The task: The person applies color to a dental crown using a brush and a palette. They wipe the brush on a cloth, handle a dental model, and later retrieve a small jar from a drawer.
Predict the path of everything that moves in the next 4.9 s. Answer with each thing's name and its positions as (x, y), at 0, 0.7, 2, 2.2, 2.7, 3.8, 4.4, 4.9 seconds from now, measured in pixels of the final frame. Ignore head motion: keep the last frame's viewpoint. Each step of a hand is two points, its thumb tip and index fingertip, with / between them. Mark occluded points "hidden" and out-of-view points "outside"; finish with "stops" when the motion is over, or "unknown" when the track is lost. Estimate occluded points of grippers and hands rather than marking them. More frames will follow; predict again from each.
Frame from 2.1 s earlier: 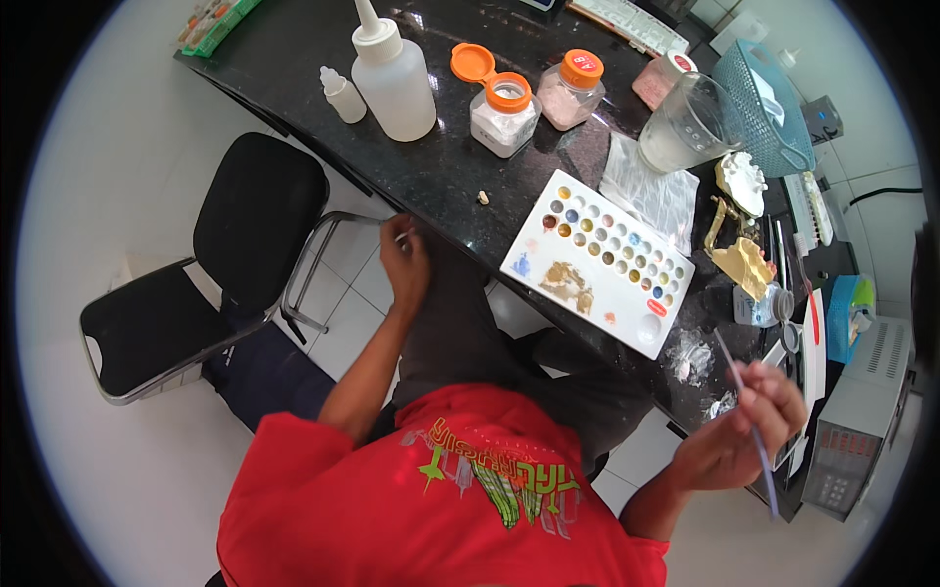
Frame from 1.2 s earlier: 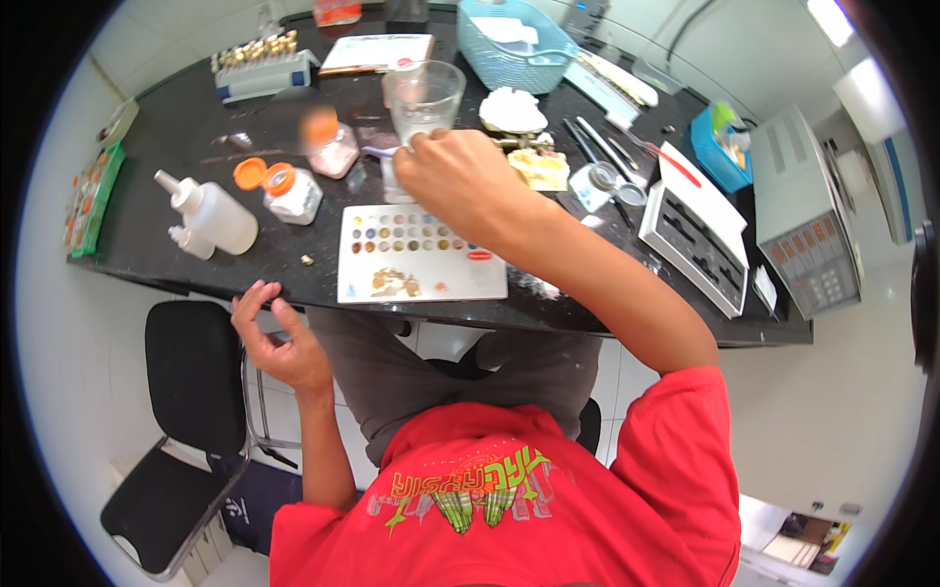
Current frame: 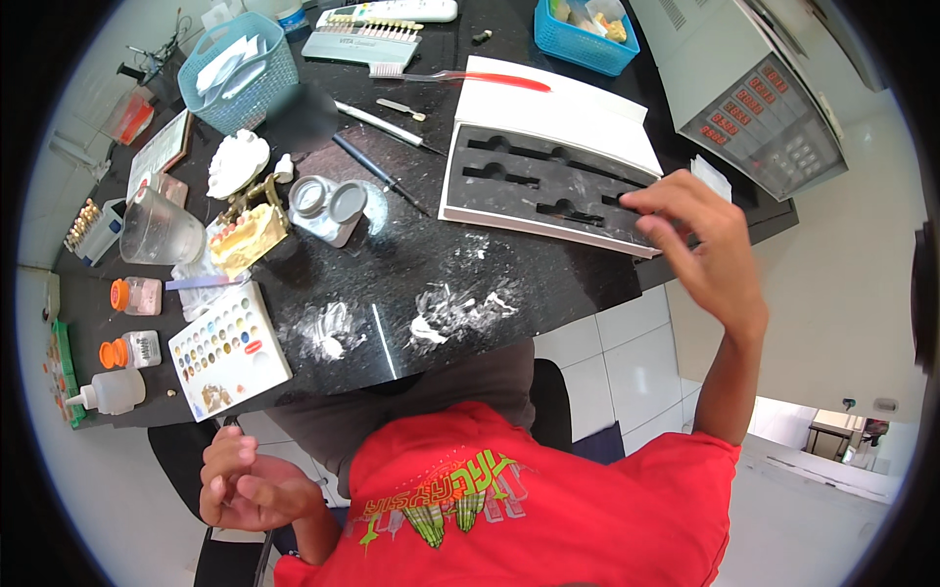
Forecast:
dark blue brush handle: (366, 164) (366, 164) (366, 164) (366, 164) (366, 164) (366, 164) (345, 145) (383, 85)
fine black brush tip: hidden hidden hidden hidden (516, 195) (437, 270) (357, 340) (334, 363)
left hand: (236, 486)/(218, 471) (320, 459)/(313, 444) (381, 466)/(382, 462) (392, 464)/(401, 464) (444, 348)/(433, 329) (441, 290)/(421, 270) (364, 347)/(347, 330) (338, 365)/(333, 345)
right hand: (648, 221)/(638, 203) (657, 215)/(651, 205) (523, 202)/(517, 168) (520, 193)/(520, 163) (504, 180)/(509, 166) (516, 140)/(510, 142) (391, 162)/(395, 149) (410, 109)/(395, 115)

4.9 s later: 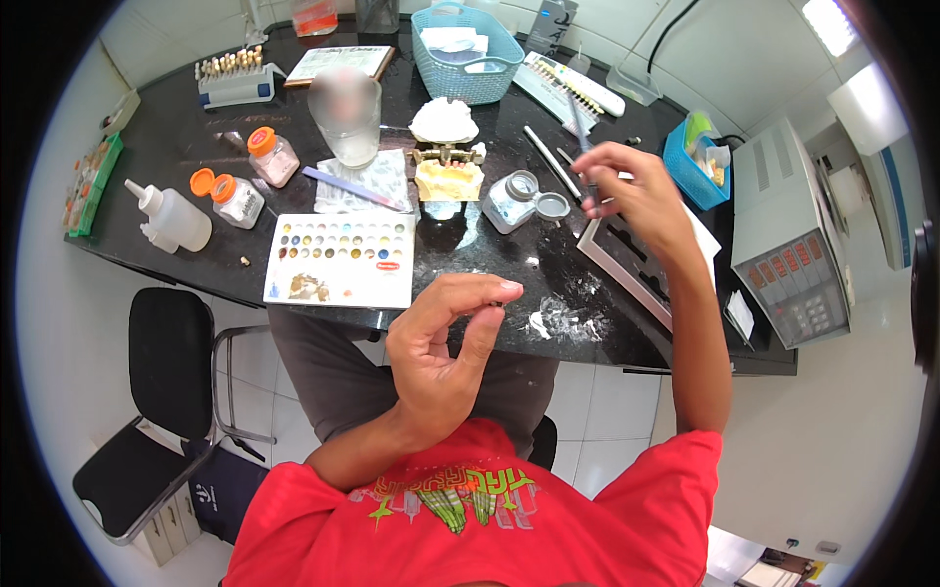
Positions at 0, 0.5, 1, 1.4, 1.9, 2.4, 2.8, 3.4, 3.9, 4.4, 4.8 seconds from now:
dark blue brush handle: (583, 144) (607, 329) (559, 342) (473, 360) (432, 340) (454, 356) (423, 380) (437, 395) (416, 347) (383, 297) (330, 209)
fine black brush tip: (496, 304) (555, 339) (547, 340) (495, 334) (425, 325) (354, 314) (356, 313) (438, 303) (435, 268) (406, 228) (329, 228)
thick black brush tip: hidden (686, 305) (607, 303) (595, 262) (550, 267) stops
small ivory dental crown: (244, 261) (244, 261) (244, 261) (244, 261) (244, 261) (244, 261) (244, 261) (244, 261) (244, 261) (245, 263) (260, 298)
left hand: (497, 307)/(506, 290) (540, 337)/(558, 335) (533, 339)/(541, 360) (452, 345)/(465, 369) (414, 334)/(440, 347) (345, 328)/(375, 318) (349, 326)/(383, 317) (275, 325)/(266, 317) (249, 277)/(242, 267) (251, 272)/(245, 268) (269, 299)/(265, 302)
right hand: (593, 170)/(578, 167) (646, 322)/(637, 293) (593, 312)/(575, 315) (584, 271)/(583, 273) (546, 350)/(550, 346) (458, 371)/(463, 345) (452, 378)/(448, 356) (473, 377)/(474, 333) (445, 332)/(475, 311) (414, 285)/(437, 250) (349, 223)/(361, 208)

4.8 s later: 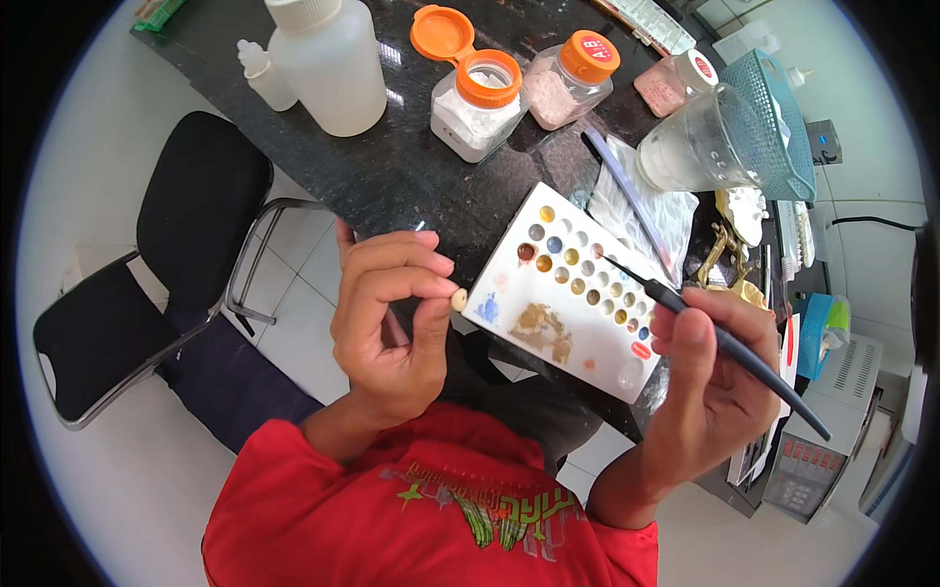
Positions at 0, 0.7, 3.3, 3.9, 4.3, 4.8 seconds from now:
dark blue brush handle: (742, 355) (710, 314) (651, 477) stops
fine black brush tip: (626, 271) (590, 245) (586, 403) stops
small ivory dental crown: (458, 299) (454, 307) hidden (569, 394) stops
left hand: (448, 282)/(441, 287) (444, 304)/(432, 297) unknown
right hand: (678, 310)/(693, 296) (630, 280)/(646, 265) (610, 445)/(634, 439) stops

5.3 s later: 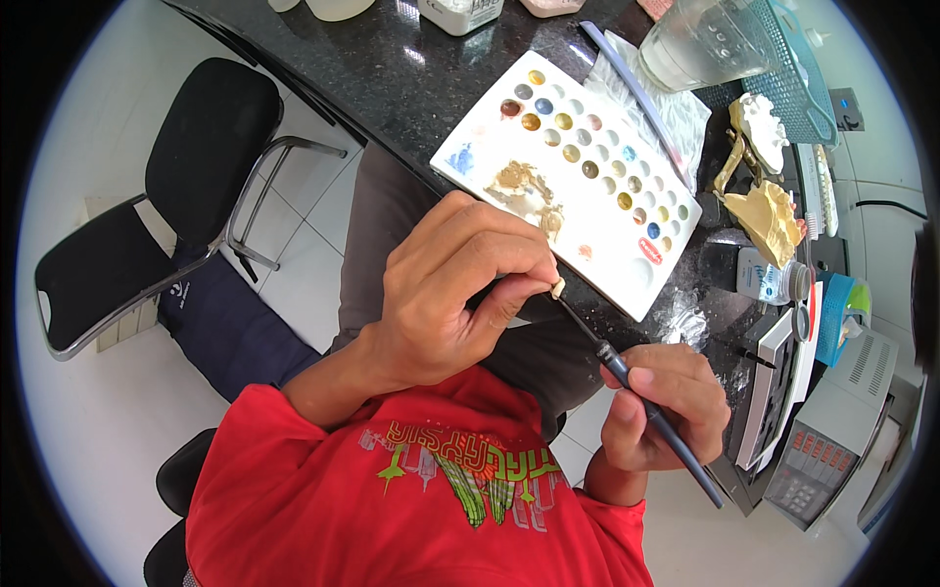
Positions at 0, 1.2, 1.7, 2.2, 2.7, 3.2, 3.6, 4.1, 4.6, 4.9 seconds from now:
dark blue brush handle: (662, 424) (667, 422) (667, 423) (665, 425) (665, 428) (670, 442) (683, 500) (816, 316) (847, 368) (610, 516)
fine black brush tip: (579, 320) (581, 320) (581, 320) (578, 322) (580, 323) (586, 328) (726, 449) (683, 448) (643, 445) (618, 442)
small ivory dental crown: hidden (555, 289) (555, 289) (555, 289) (555, 289) (534, 283) (526, 310) (645, 349) (645, 394) (518, 413)
tooth shade tab: hidden hidden hidden hidden hidden hidden (806, 270) (806, 270) (710, 330) (626, 369)
right hand: (608, 376)/(639, 369) (613, 376)/(644, 369) (609, 376)/(641, 368) (611, 375)/(639, 369) (609, 378)/(640, 372) (607, 382)/(637, 378) (633, 471)/(667, 467) (816, 280)/(826, 268) (842, 311)/(852, 292) (568, 515)/(584, 503)

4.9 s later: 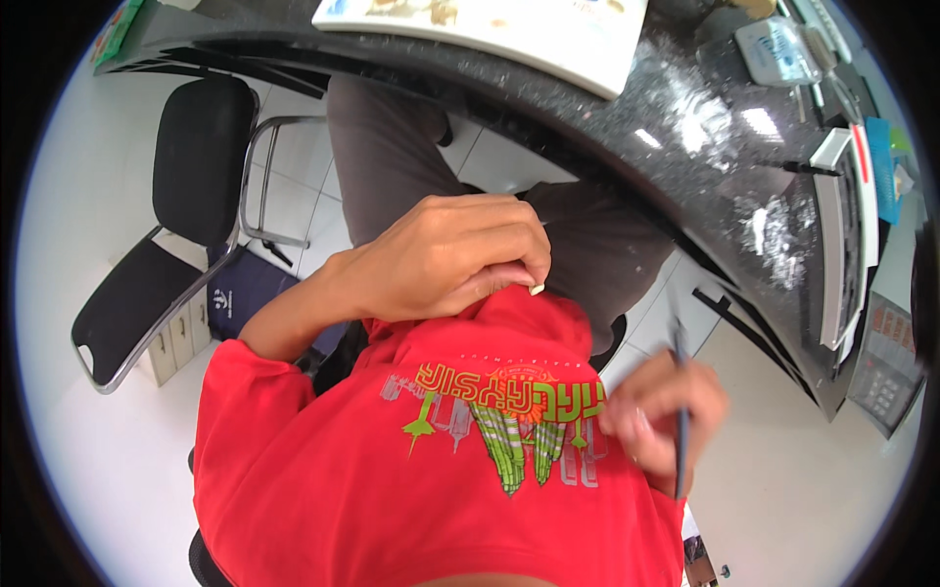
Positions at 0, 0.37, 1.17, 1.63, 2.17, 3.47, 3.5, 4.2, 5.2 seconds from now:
dark blue brush handle: (681, 418) (625, 292) (611, 289) (612, 284) (617, 288) (615, 267) (615, 267) hidden (818, 304)
fine black brush tip: (674, 308) (637, 274) (557, 209) hidden hidden (535, 178) (534, 178) hidden (704, 204)
small ivory dental crown: (536, 289) (521, 310) (521, 310) (519, 306) (522, 307) (520, 319) (519, 319) (553, 214) (652, 172)
tooth shade tab: (659, 208) (562, 277) (538, 273) (535, 269) (527, 267) (504, 274) (504, 274) (899, 208) (818, 92)
left hand: (529, 273)/(533, 268) (511, 298)/(516, 295) (512, 299)/(519, 293) (510, 296)/(513, 289) (510, 298)/(512, 291) (504, 305)/(508, 301) (503, 305)/(508, 300) (542, 200)/(535, 188) (635, 163)/(626, 149)
right hand: (625, 423)/(644, 402) (564, 273)/(565, 248) (539, 272)/(548, 254) (541, 265)/(535, 248) (531, 259)/(537, 253) (514, 263)/(521, 259) (514, 263)/(521, 258) (899, 201)/(894, 199) (733, 238)/(761, 224)

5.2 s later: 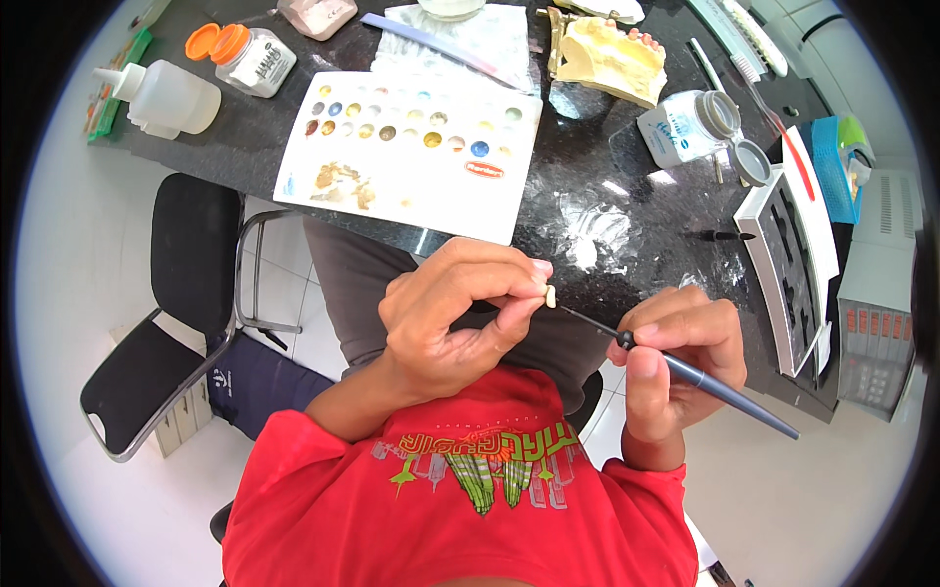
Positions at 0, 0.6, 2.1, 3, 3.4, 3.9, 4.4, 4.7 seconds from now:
dark blue brush handle: (709, 384) (706, 380) (696, 387) stops
right hand: (621, 344)/(646, 328) (611, 338)/(633, 325) (607, 344)/(626, 332) stops

